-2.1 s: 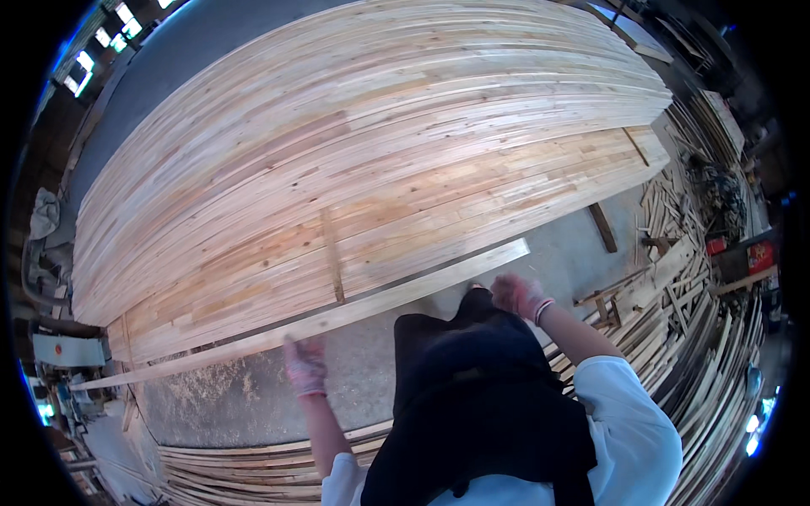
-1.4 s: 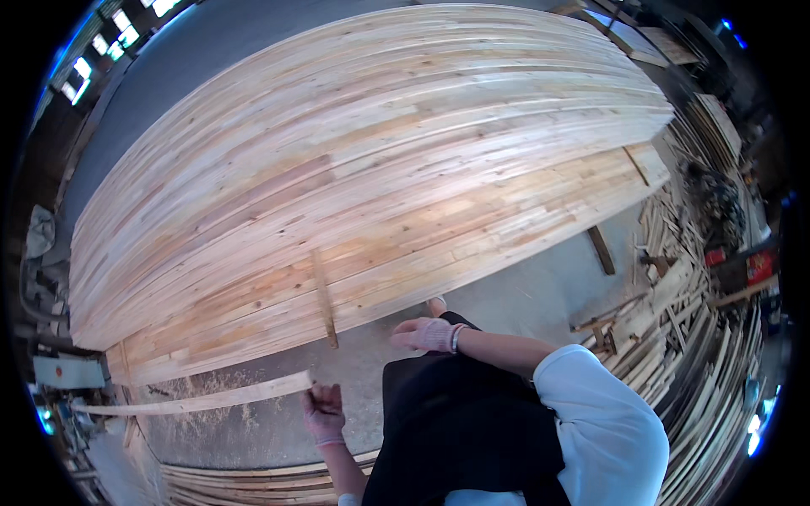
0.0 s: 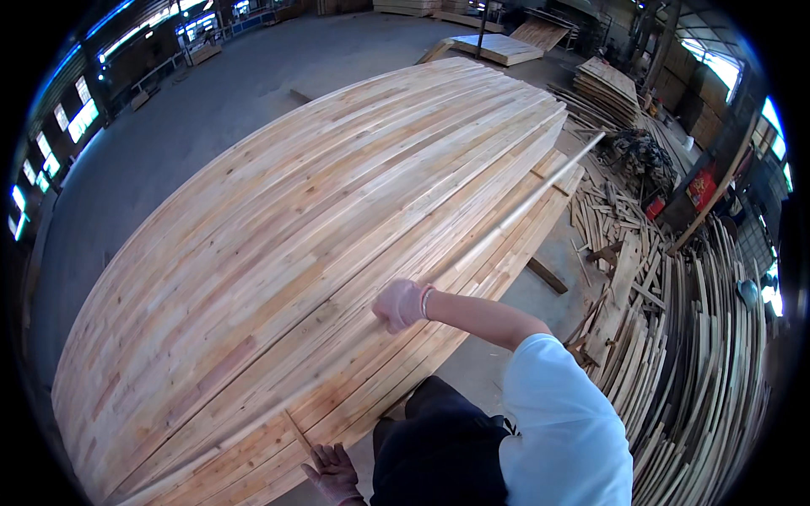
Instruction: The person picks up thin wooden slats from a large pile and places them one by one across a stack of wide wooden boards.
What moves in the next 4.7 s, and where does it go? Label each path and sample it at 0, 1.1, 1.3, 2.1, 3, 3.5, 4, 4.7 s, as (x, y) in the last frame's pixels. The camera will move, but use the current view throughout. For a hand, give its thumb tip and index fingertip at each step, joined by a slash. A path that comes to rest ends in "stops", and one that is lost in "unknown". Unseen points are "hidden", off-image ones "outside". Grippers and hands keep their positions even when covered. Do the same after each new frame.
long thin wooden slat: (392, 312) (460, 460) outside outside outside outside (318, 503) outside
left hand: (300, 465)/(311, 448) outside outside (386, 495)/(389, 484) outside (430, 495)/(425, 481) outside outside
right hand: (394, 327)/(396, 317) (551, 388)/(553, 380) (544, 377)/(548, 366) (485, 430)/(465, 414) (508, 376)/(512, 360) outside/(378, 496) (500, 391)/(488, 405) (376, 466)/(370, 442)

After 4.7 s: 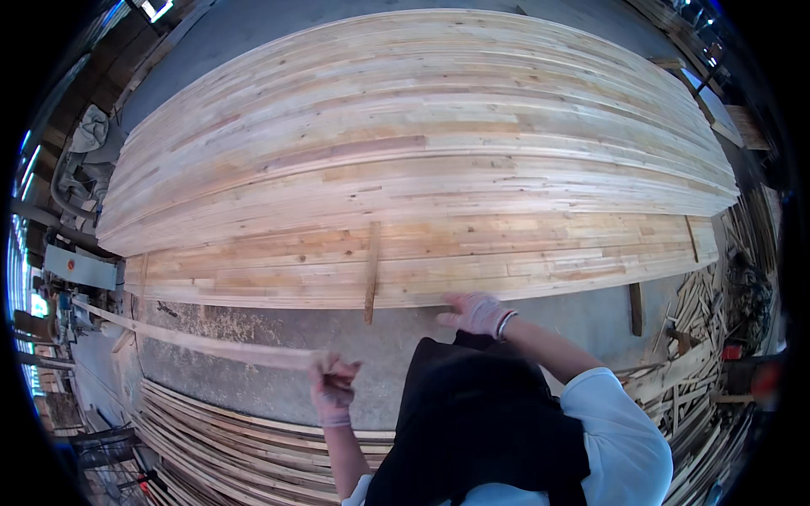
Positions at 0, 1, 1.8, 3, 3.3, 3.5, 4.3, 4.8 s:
long thin wooden slat: (202, 344) (97, 323) (97, 323) hidden hidden hidden hidden hidden
long thin wooden slat: hidden (392, 193) (364, 342) (368, 372) (386, 367) (383, 379) (258, 351) (306, 338)
left hand: (309, 366)/(333, 356) (360, 298)/(379, 288) (372, 340)/(389, 336) (439, 364)/(455, 355) (428, 365)/(437, 357) (434, 374)/(445, 362) (261, 349)/(271, 337) (418, 364)/(419, 353)
right hand: (441, 319)/(448, 298) (540, 184)/(536, 167) (587, 368)/(591, 356) (480, 373)/(471, 353) (592, 316)/(597, 308) (652, 304)/(659, 306) (519, 314)/(534, 318) (382, 362)/(384, 338)

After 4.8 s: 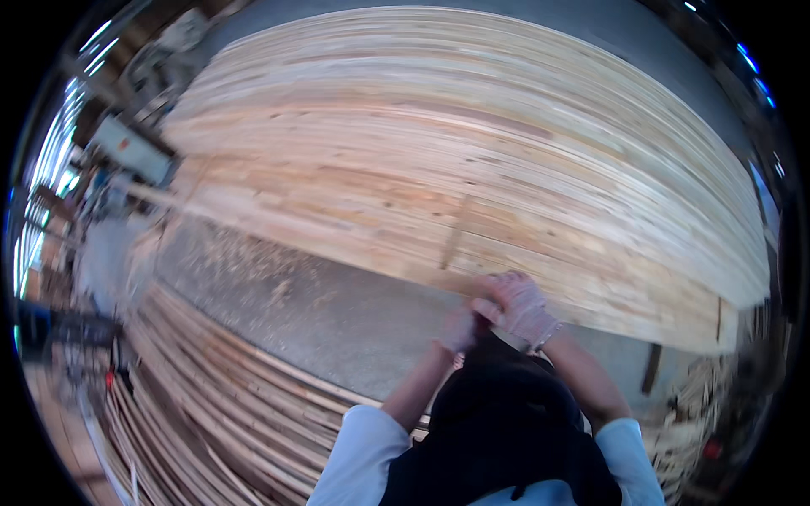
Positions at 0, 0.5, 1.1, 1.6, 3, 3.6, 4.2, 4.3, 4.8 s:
long thin wooden slat: (399, 266) (385, 268) (293, 235) (122, 188) (122, 188) (122, 188) hidden hidden hidden
long thin wooden slat: hidden hidden hidden (572, 134) (459, 257) (434, 317) (490, 322) (503, 321) (513, 308)
left hand: (493, 328)/(495, 318) (376, 277)/(389, 268) (399, 289)/(407, 292) (423, 267)/(439, 259) (479, 274)/(490, 278) (467, 302)/(477, 307) (460, 284)/(472, 291) (468, 286)/(479, 294) (467, 282)/(480, 286)
right hand: (484, 304)/(488, 284) (559, 313)/(567, 313) (522, 288)/(524, 274) (606, 204)/(616, 186) (605, 356)/(606, 334) (624, 402)/(629, 386) (641, 365)/(649, 356) (646, 361)/(653, 355) (659, 350)/(667, 343)

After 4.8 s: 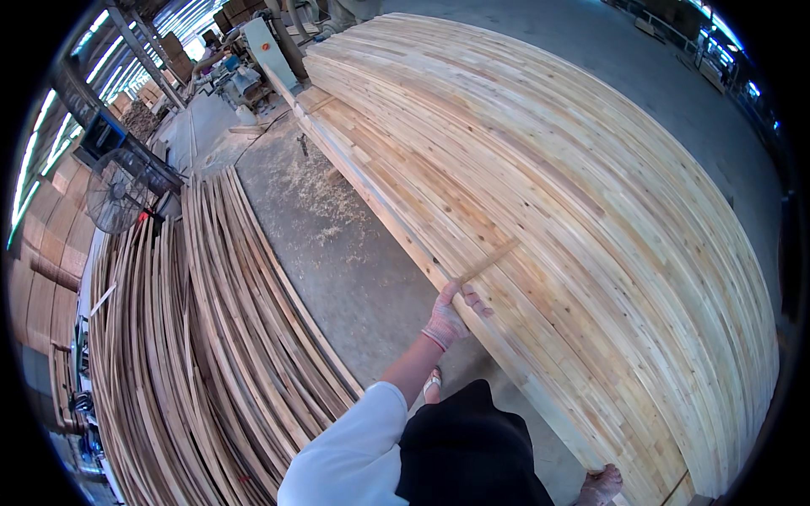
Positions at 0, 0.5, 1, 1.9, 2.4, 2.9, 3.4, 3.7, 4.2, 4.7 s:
long thin wooden slat: (449, 288) (404, 279) (394, 271) (466, 276) (442, 272) (400, 200) (340, 74) stops
long thin wooden slat: hidden hidden hidden hidden hidden hidden (593, 245) (562, 230) (496, 240) (435, 282)
left hand: (453, 281)/(463, 293) (434, 288)/(448, 293) (439, 302)/(447, 306) (481, 374)/(495, 371) (392, 243)/(404, 248) (437, 295)/(449, 303) (392, 252)/(406, 252) (449, 271)/(462, 279) (488, 260)/(507, 269) (463, 292)/(464, 299)
right hand: (593, 471)/(604, 470) (525, 426)/(546, 410) (591, 455)/(600, 452) (483, 322)/(492, 322) (535, 410)/(525, 402) (471, 323)/(472, 319) (610, 304)/(626, 300) (628, 309)/(635, 298) (588, 365)/(592, 361) (546, 487)/(550, 482)

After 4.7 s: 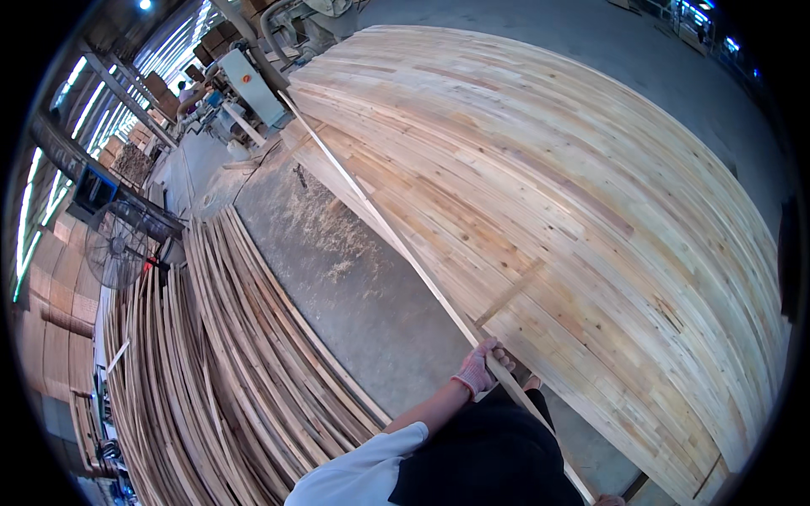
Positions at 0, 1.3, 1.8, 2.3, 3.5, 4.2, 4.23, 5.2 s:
long thin wooden slat: (466, 329) (486, 383) (491, 391) (447, 349) (446, 316) (385, 236) (378, 230) (342, 124)
cracked long wooden slat: (633, 281) (633, 281) (633, 281) (633, 281) (633, 281) (633, 281) (633, 281) (639, 300)
left hand: (497, 339)/(498, 345) (528, 426)/(533, 428) (518, 403)/(526, 402) (464, 334)/(473, 330) (419, 302)/(434, 300) (431, 314)/(441, 322) (419, 308)/(431, 315) (497, 306)/(513, 320)
right hand: (589, 504)/(593, 498) (545, 447)/(557, 432) (632, 478)/(636, 481) (655, 480)/(656, 480) (580, 421)/(591, 421) (575, 349)/(587, 341) (585, 347)/(597, 341) (658, 318)/(660, 313)

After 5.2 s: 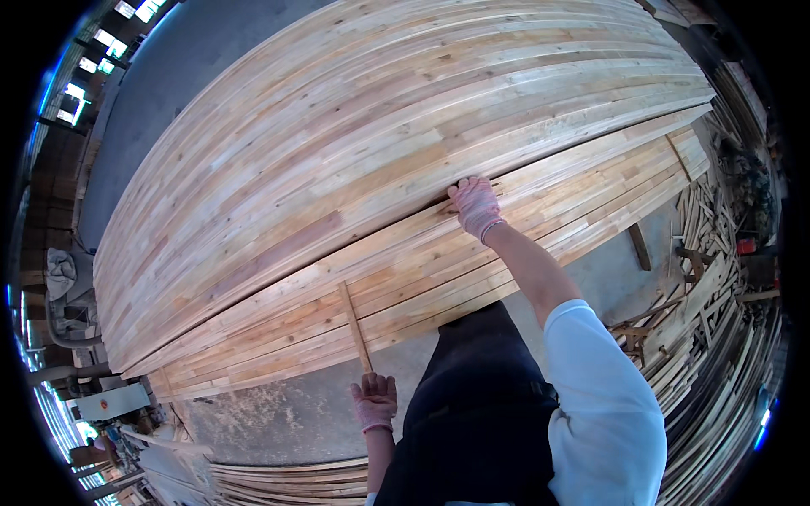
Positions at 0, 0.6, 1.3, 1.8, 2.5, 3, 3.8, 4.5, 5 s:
cracked long wooden slat: (430, 215) (440, 352) (419, 436) (389, 430) (462, 425) (465, 442) (454, 442) (445, 440) (421, 461)
left hand: (349, 385)/(366, 383) (353, 375)/(376, 362) (378, 430)/(384, 432) (384, 434)/(397, 433) (468, 431)/(462, 422) (485, 432)/(475, 424) (480, 440)/(472, 434) (500, 434)/(495, 419) (502, 440)/(500, 416)
right hand: (463, 204)/(461, 196) (490, 349)/(487, 327) (625, 366)/(625, 363) (617, 341)/(620, 327) (598, 358)/(603, 345) (603, 383)/(612, 366) (593, 374)/(604, 364) (586, 374)/(594, 367) (555, 411)/(559, 394)

